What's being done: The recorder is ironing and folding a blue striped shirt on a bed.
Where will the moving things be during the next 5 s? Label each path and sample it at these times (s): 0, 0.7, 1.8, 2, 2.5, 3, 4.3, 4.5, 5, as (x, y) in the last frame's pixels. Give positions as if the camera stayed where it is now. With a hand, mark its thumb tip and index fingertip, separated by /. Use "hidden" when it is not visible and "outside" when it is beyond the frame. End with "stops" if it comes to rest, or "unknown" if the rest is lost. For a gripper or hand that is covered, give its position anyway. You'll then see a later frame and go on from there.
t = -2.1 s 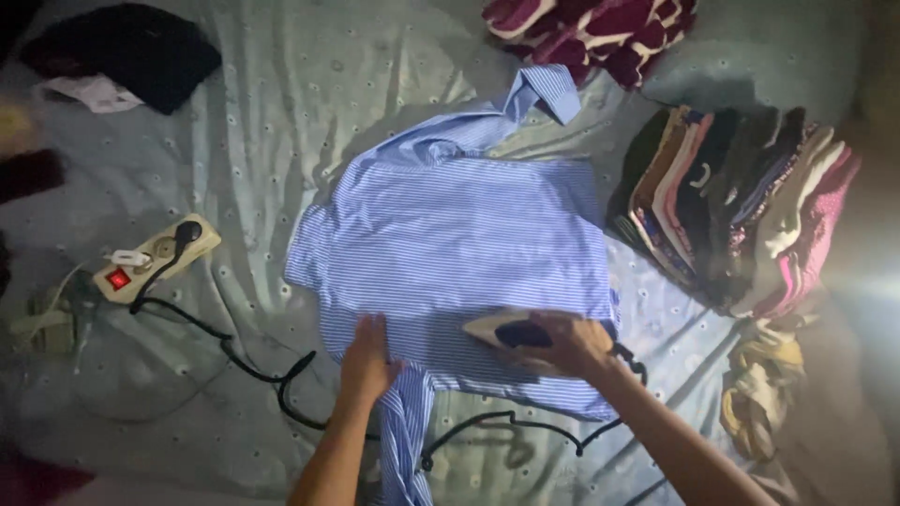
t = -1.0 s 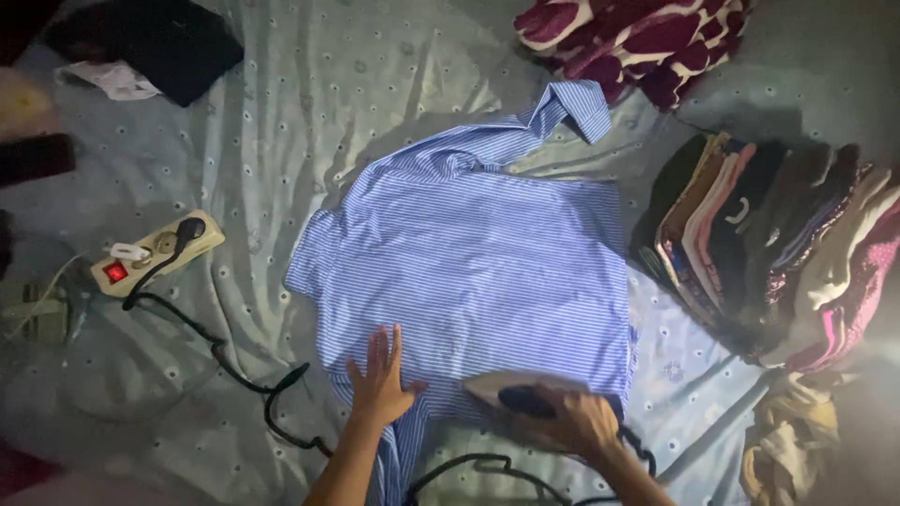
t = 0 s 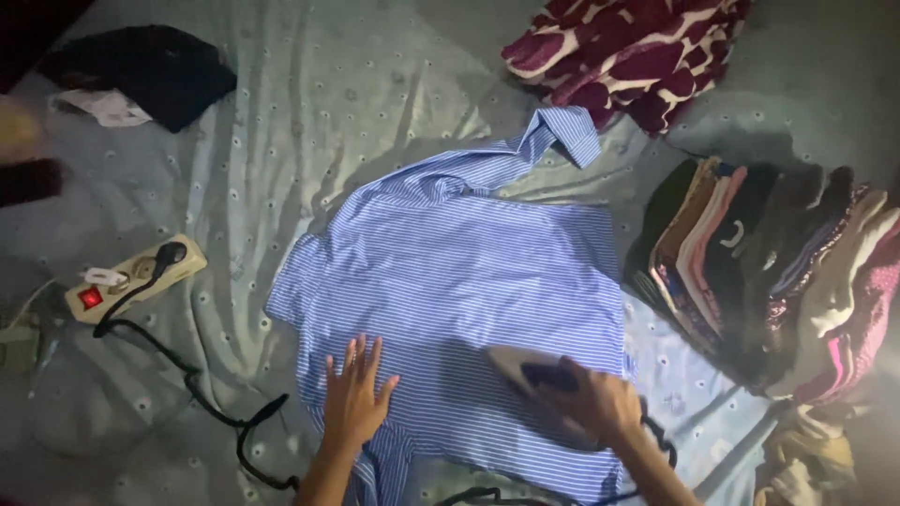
cream and dark blue clothes iron: (554, 389) (517, 331) (488, 316) (501, 286) (452, 363) (444, 316) (448, 319) (447, 321) (441, 330)
left hand: (399, 380)/(376, 338) (355, 367)/(337, 323) (344, 347)/(349, 270) (346, 356)/(350, 269) (345, 335)/(353, 260) (327, 320)/(345, 256) (309, 296)/(315, 295) (337, 294)/(330, 303) (327, 278)/(325, 274)
right hand: (543, 393)/(564, 364) (503, 334)/(518, 311) (471, 321)/(486, 304) (487, 281)/(508, 272) (437, 375)/(451, 346) (426, 326)/(439, 296) (436, 322)/(452, 306) (434, 326)/(449, 310) (428, 342)/(441, 319)

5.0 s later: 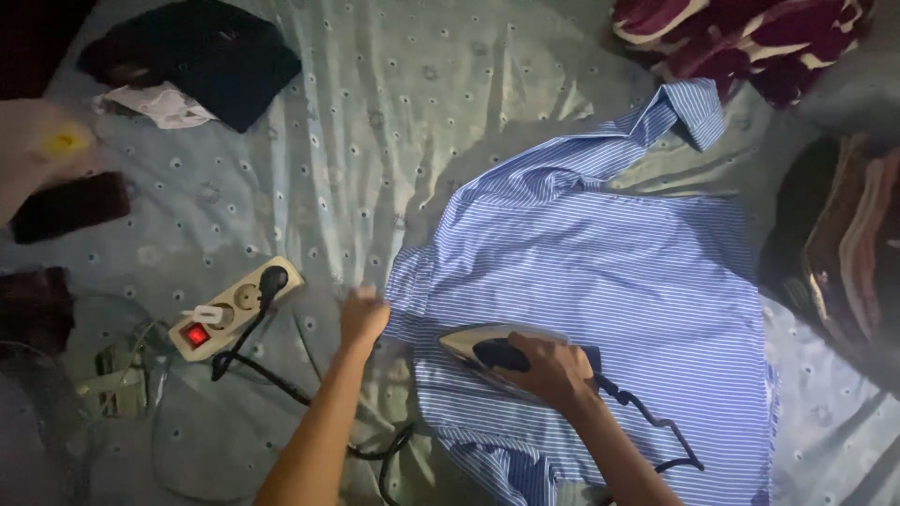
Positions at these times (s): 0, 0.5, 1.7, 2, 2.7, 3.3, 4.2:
cream and dark blue clothes iron: (512, 357) (533, 316) (512, 350) (509, 369) (564, 356) (577, 335) (636, 423)
left hand: (380, 298)/(378, 295) (401, 254)/(389, 254) (384, 322)/(405, 265) (393, 343)/(405, 267) (432, 303)/(433, 269) (435, 313)/(424, 281) (456, 362)/(434, 327)
right hand: (498, 372)/(510, 344) (514, 317)/(534, 304) (493, 369)/(504, 334) (492, 383)/(501, 353) (552, 371)/(557, 338) (562, 341)/(579, 318) (620, 441)/(637, 398)

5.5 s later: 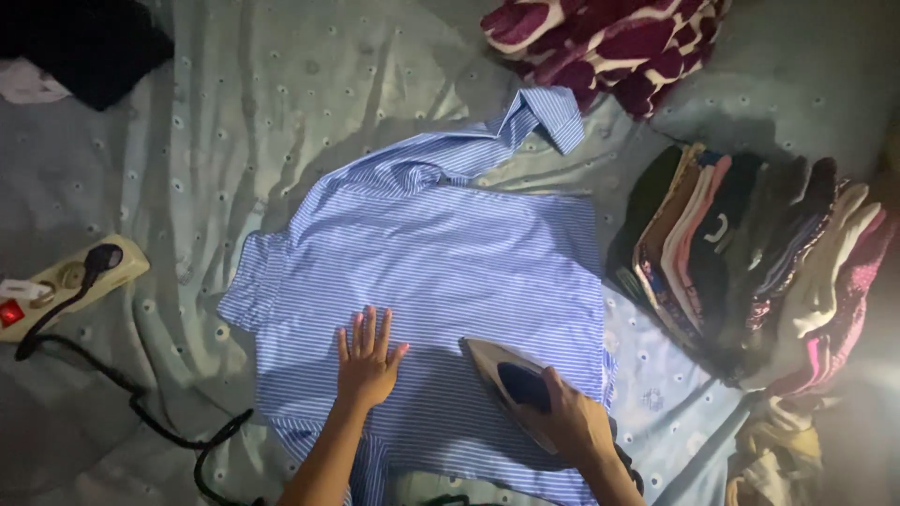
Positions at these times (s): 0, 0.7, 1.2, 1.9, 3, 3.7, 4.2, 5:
cream and dark blue clothes iron: (526, 394) (548, 351) (535, 436) (535, 435) (499, 282) (457, 231) (452, 221) (411, 197)
left hand: (404, 347)/(387, 311) (394, 336)/(379, 305) (403, 334)/(396, 300) (361, 365)/(340, 332) (346, 268)/(332, 241) (355, 218)/(348, 192) (356, 198)/(356, 171) (307, 202)/(311, 175)
right hand: (515, 403)/(543, 380) (545, 340)/(574, 334) (518, 463)/(525, 421) (515, 458)/(520, 423) (482, 283)/(504, 268) (445, 236)/(458, 213) (439, 219)/(459, 204) (392, 196)/(410, 184)

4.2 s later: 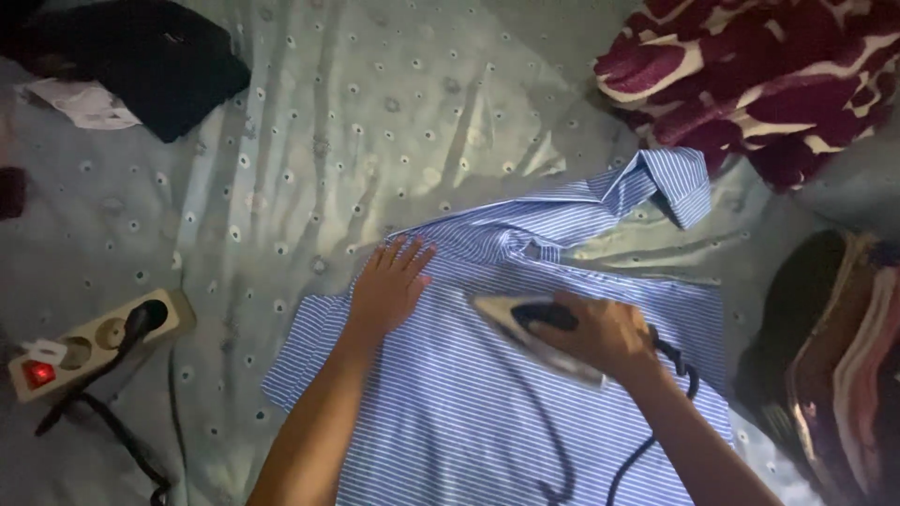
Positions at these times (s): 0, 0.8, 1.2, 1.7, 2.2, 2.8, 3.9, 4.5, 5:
cream and dark blue clothes iron: (548, 329) (500, 294) (473, 331) (440, 358) (444, 313) (473, 293) (592, 337) (667, 365) (708, 392)
left hand: (428, 278)/(432, 246) (373, 280)/(382, 249) (345, 305)/(352, 271) (340, 302)/(338, 267) (336, 306)/(331, 268) (335, 302)/(335, 267) (431, 305)/(427, 269) (499, 333)/(485, 291) (489, 335)/(475, 292)
right hand: (534, 327)/(557, 305) (479, 292)/(500, 275) (459, 327)/(479, 308) (418, 372)/(435, 337) (425, 308)/(449, 290) (455, 284)/(482, 272) (575, 316)/(608, 314) (664, 338)/(700, 351) (727, 358)/(760, 387)

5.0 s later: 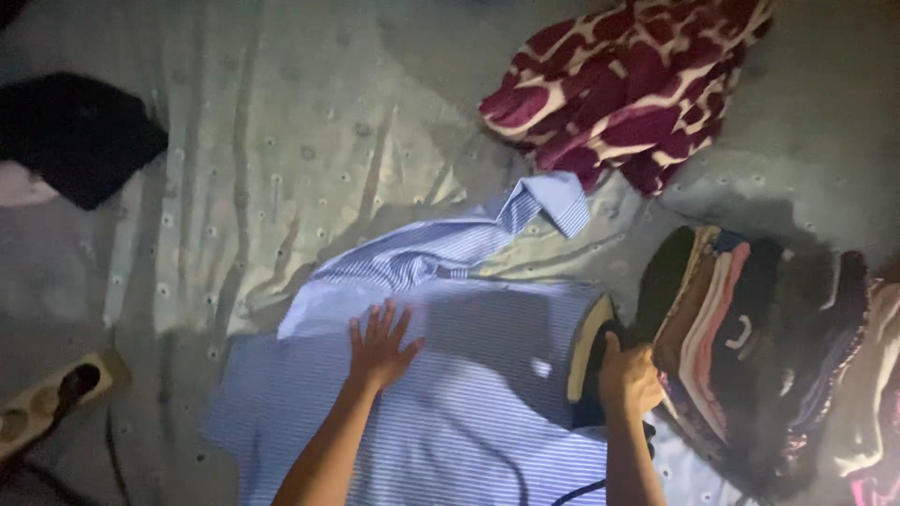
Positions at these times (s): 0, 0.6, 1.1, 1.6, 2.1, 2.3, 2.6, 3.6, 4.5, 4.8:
cream and dark blue clothes iron: (599, 360) (527, 417) (514, 495) outside outside outside outside (573, 504) (513, 473) (497, 454)
left hand: (421, 338)/(407, 302) (392, 463)/(373, 409) outside/(352, 466) outside/(355, 485) outside outside outside outside outside outside
right hand: (608, 330)/(637, 350) (516, 424)/(538, 392) outside/(517, 474) outside outside outside/(553, 478) outside (562, 501)/(585, 468) (494, 489)/(515, 447) (479, 457)/(504, 432)

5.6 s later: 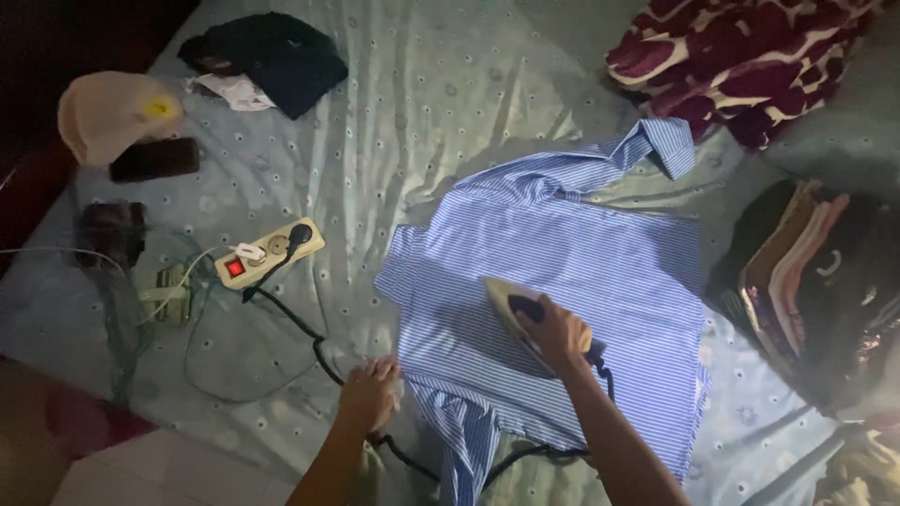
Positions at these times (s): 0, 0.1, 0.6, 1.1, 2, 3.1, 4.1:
cream and dark blue clothes iron: (530, 318) (531, 312) (483, 383) (509, 322) (506, 343) (689, 421) (520, 275)
left hand: (391, 394)/(394, 363) (391, 389)/(390, 365) (392, 371)/(396, 352) (395, 363)/(408, 351) (375, 341)/(374, 332) (423, 390)/(451, 328) (440, 306)/(440, 239)
right hand: (513, 317)/(533, 309) (515, 312)/(536, 302) (466, 393)/(479, 374) (498, 320)/(520, 314) (488, 348)/(512, 337) (694, 404)/(711, 427) (508, 288)/(517, 265)

